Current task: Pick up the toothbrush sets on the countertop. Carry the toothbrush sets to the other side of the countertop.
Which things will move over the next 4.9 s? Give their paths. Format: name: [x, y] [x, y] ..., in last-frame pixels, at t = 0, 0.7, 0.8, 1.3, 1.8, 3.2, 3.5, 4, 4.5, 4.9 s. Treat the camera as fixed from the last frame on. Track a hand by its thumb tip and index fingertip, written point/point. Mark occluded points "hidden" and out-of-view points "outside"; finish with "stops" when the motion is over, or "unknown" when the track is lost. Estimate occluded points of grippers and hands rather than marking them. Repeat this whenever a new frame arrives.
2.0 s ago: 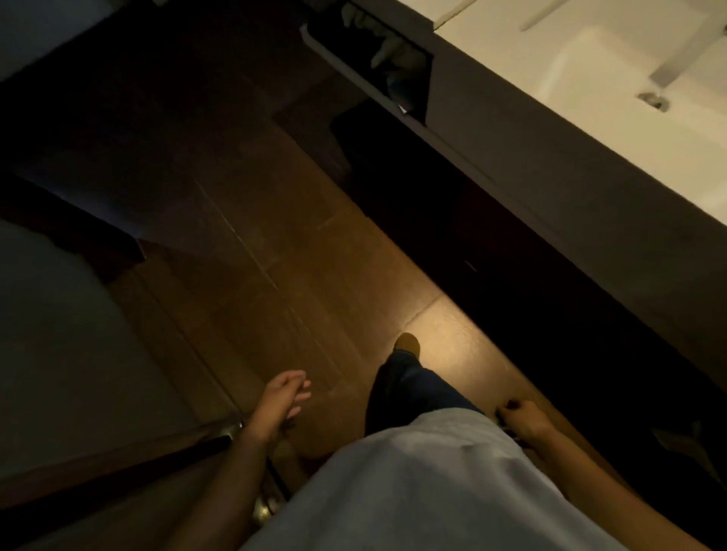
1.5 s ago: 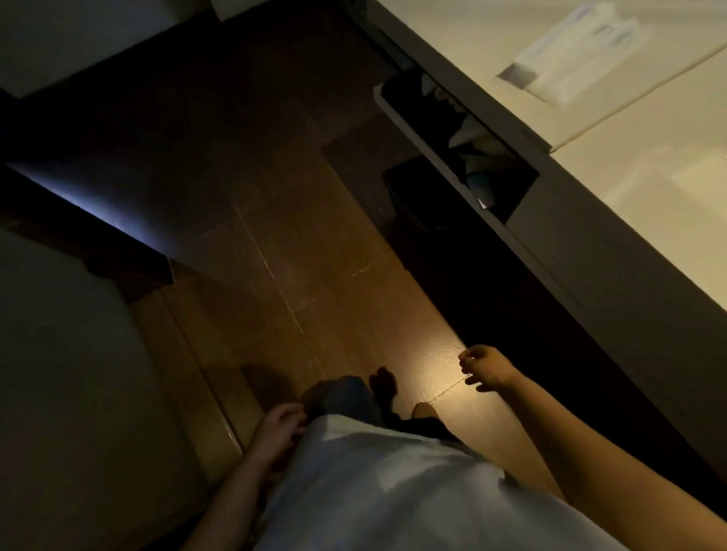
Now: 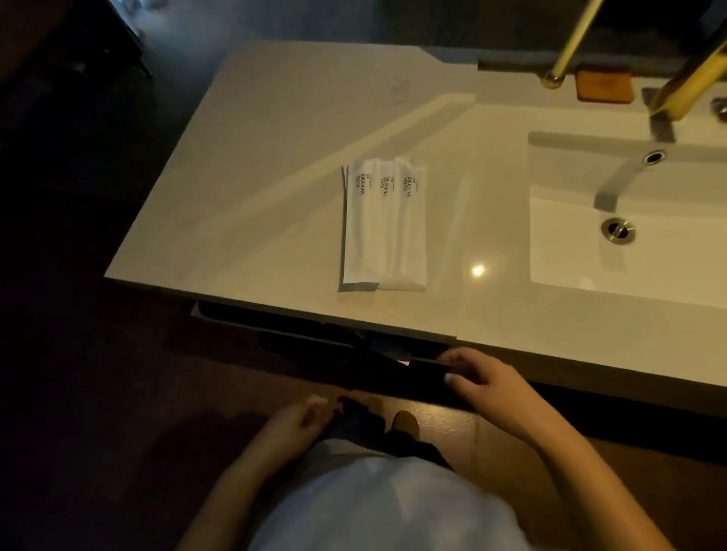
white toothbrush packet: [386, 225] [382, 221] [391, 213] [369, 230] [380, 236] [512, 334] [558, 512] outside outside outside
white toothbrush packet: [363, 225] [363, 215] [370, 217] hidden hidden [444, 299] [486, 420] [464, 540] outside outside
left hand: [326, 418]/[336, 409] [368, 226]/[351, 223] [375, 228]/[361, 223] [381, 249]/[378, 238] [384, 250]/[383, 239] [424, 310]/[439, 293] [454, 414]/[476, 404] [443, 538]/[458, 518] outside outside
right hand: [444, 378]/[435, 359] [401, 234]/[408, 224] [398, 231]/[399, 234] [383, 238]/[389, 226] [386, 244]/[399, 232] [506, 361]/[514, 351] [545, 541]/[557, 528] outside outside outside

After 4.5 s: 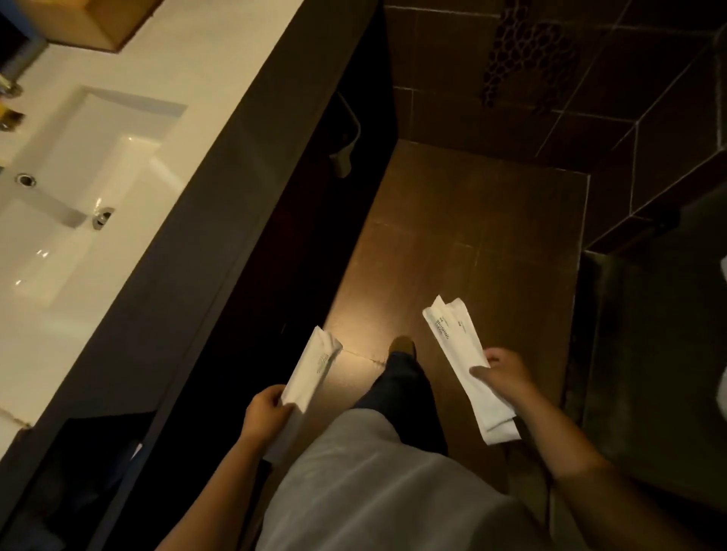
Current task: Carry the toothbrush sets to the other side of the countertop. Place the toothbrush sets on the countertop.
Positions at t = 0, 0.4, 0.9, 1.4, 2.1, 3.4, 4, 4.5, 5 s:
white toothbrush packet: [466, 364] [513, 287] [489, 162] [436, 115] [386, 35] outside outside outside outside
white toothbrush packet: [304, 386] [357, 264] [371, 193] [367, 203] [330, 62] outside outside outside outside
left hand: [293, 406]/[290, 390] [348, 256]/[345, 248] [374, 177]/[369, 170] [381, 188]/[368, 196] [330, 31]/[323, 24] outside outside outside outside
right hand: [470, 372]/[476, 362] [515, 277]/[524, 272] [498, 143]/[499, 142] [439, 86]/[437, 88] [395, 8]/outside outside outside outside outside

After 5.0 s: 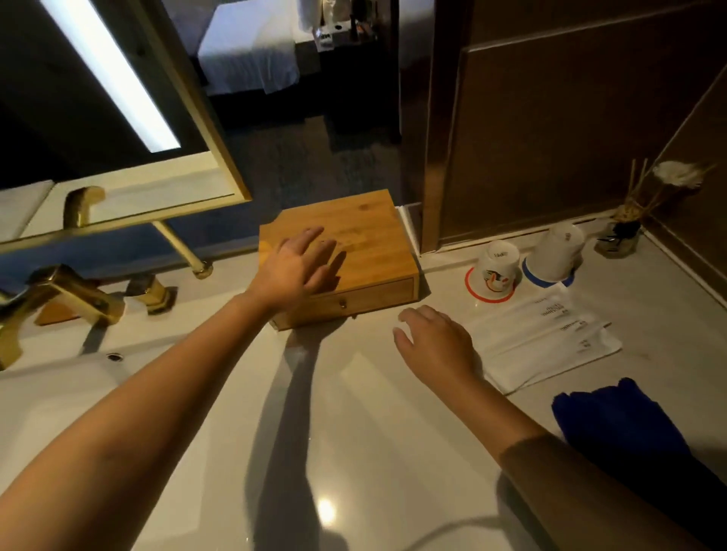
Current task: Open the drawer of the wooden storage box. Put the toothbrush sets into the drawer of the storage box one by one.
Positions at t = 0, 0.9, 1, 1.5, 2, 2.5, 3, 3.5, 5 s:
white toothbrush packet: [543, 343] [543, 343] [543, 343] [543, 343] [543, 343] [543, 343] [543, 343] [543, 343] [366, 327]
wooden drawer with metal knob: [343, 303] [342, 301] [341, 301] [345, 322] [348, 335] [348, 335] [346, 344] stops
right hand: [397, 321]/[399, 310] [339, 304]/[333, 313] [338, 304]/[332, 315] [346, 338]/[339, 350] [350, 364]/[343, 377] [351, 367]/[343, 380] [351, 387]/[342, 400] [391, 391]/[384, 398] [345, 353]/[353, 321]

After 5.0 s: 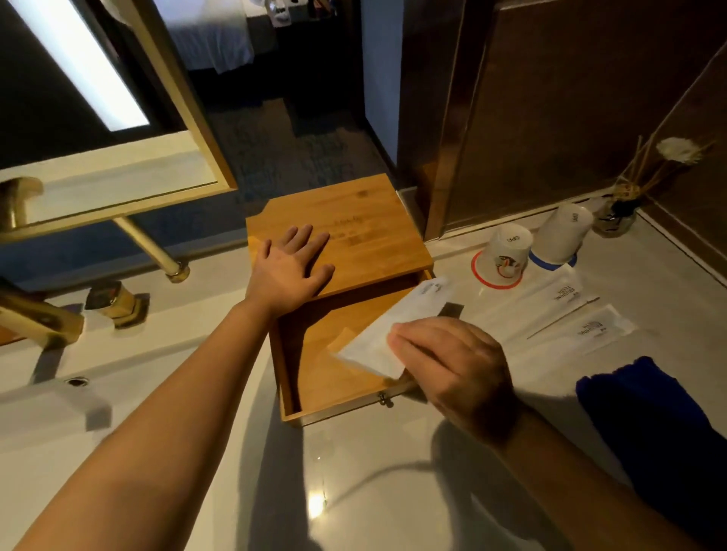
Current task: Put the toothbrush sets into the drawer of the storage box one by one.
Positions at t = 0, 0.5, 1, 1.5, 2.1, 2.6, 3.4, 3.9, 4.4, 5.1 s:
white toothbrush packet: [392, 327] [360, 338] [350, 334] [346, 303] [344, 298] [350, 296] stops
white toothbrush packet: [534, 312] [534, 312] [534, 312] [534, 312] [534, 312] [534, 312] [529, 311] [364, 357] [365, 319] [355, 324]
right hand: [382, 361]/[390, 324] [312, 367]/[308, 347] [356, 362]/[351, 337] [335, 329]/[333, 297] [333, 326]/[342, 297] [451, 333]/[447, 324] [530, 329]/[523, 307] [363, 389]/[350, 350] [337, 349]/[331, 318] [331, 363]/[336, 328]

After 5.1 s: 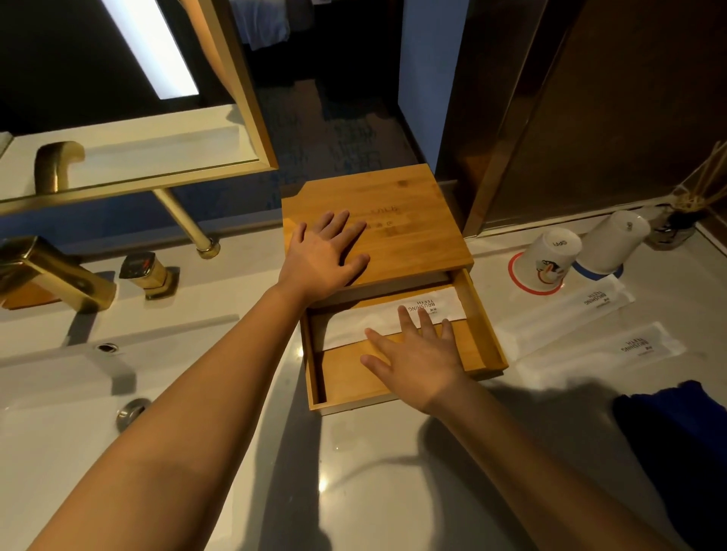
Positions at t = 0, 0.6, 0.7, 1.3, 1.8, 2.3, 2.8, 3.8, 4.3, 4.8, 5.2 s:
white toothbrush packet: [565, 317] [565, 317] [565, 317] [562, 327] [436, 322] [394, 343] [396, 345] [382, 354] stops
white toothbrush packet: [602, 358] [602, 358] [602, 358] [602, 358] [602, 358] [602, 358] [602, 358] [602, 358] [615, 374] [497, 345] [394, 362]
right hand: [362, 355]/[367, 320] [444, 332]/[438, 323] [513, 327]/[506, 320] [568, 336]/[560, 330] [452, 326]/[439, 294] [388, 357]/[374, 323] [382, 371]/[389, 340] [595, 369]/[589, 332] [610, 376]/[609, 379] [482, 329]/[476, 311] [399, 361]/[398, 349]

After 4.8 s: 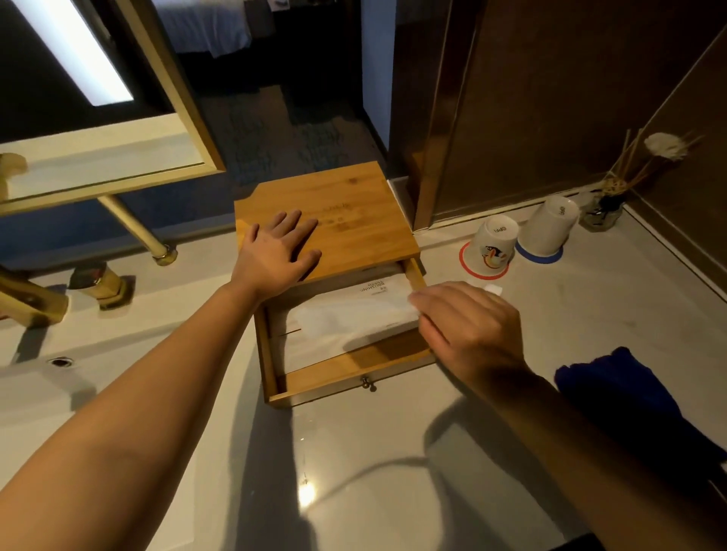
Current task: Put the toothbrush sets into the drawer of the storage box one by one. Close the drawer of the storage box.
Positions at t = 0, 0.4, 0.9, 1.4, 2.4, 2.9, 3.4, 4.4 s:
white toothbrush packet: [392, 310] [320, 341] [328, 332] [320, 347] stops
right hand: [414, 308]/[412, 293] [348, 347]/[347, 336] [368, 376]/[358, 351] [340, 363]/[339, 343] [349, 331]/[324, 301] [345, 325]/[328, 306] [370, 399]/[377, 410] [352, 364]/[345, 382]

